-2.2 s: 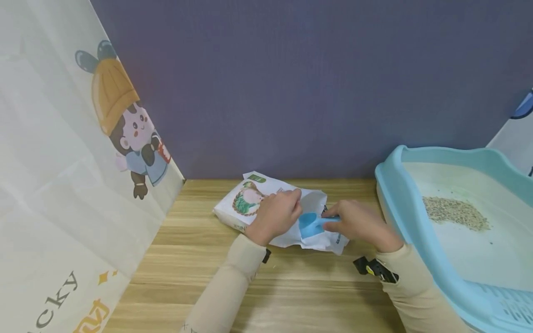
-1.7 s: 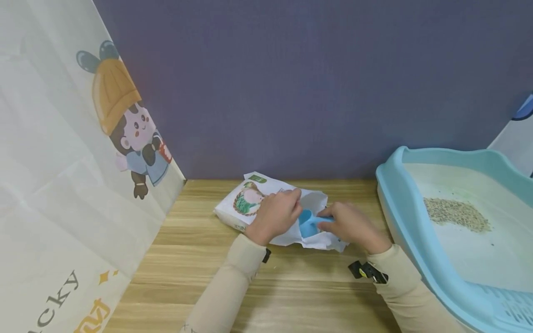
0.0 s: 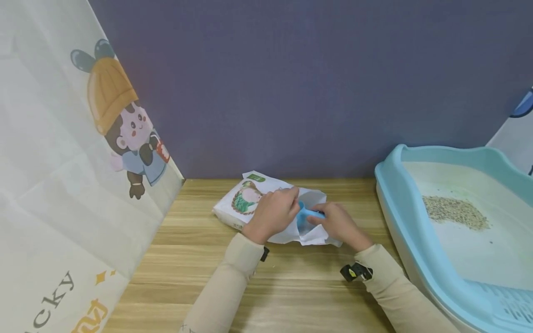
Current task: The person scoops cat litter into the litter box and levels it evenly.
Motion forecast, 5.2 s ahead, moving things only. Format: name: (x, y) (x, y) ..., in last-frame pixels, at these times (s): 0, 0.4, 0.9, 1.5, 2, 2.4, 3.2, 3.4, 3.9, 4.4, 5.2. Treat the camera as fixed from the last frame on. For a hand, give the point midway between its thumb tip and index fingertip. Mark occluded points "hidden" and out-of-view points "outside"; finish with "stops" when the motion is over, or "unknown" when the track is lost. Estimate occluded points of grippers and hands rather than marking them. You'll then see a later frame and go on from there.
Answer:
blue plastic litter scoop: (305, 215) (304, 214) (304, 214) (307, 214) (310, 212) (310, 209) (313, 205) (313, 205) (309, 207) (313, 205) (323, 203)
right hand: (311, 220) (313, 222) (316, 222) (324, 221) (328, 221) (331, 221) (336, 217) (337, 218) (332, 222) (338, 220) (355, 217)

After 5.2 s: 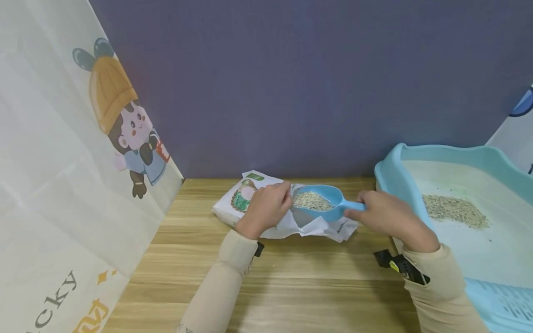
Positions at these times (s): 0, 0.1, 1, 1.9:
blue plastic litter scoop: (324, 203) (325, 202) (356, 183) (389, 157)
right hand: (356, 216) (357, 216) (388, 199) (425, 179)

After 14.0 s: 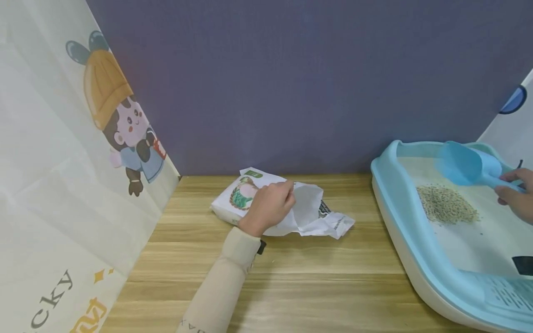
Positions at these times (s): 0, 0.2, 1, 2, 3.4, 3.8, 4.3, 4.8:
blue plastic litter scoop: hidden (433, 158) (322, 210) (311, 210) (304, 206) stops

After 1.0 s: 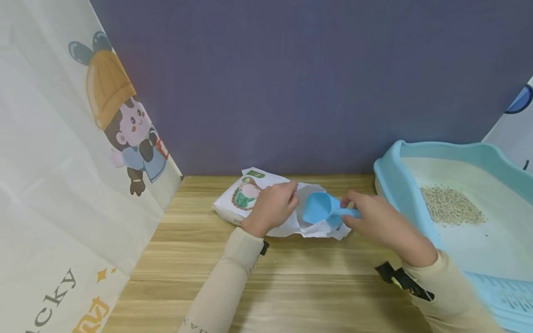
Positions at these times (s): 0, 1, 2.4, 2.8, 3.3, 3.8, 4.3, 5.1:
blue plastic litter scoop: (324, 210) (313, 210) (306, 206) (308, 206) (309, 206) (309, 206) (314, 203) (324, 201)
right hand: (345, 214) (330, 206) (321, 207) (324, 210) (327, 214) (331, 215) (341, 210) (358, 206)

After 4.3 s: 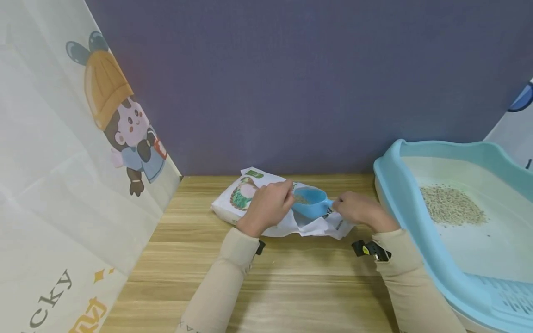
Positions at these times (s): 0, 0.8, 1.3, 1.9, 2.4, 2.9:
blue plastic litter scoop: (312, 203) (323, 201) (328, 202) (341, 194) (349, 172) (354, 163)
right hand: (340, 210) (357, 206) (367, 206) (377, 198) (390, 186) (393, 181)

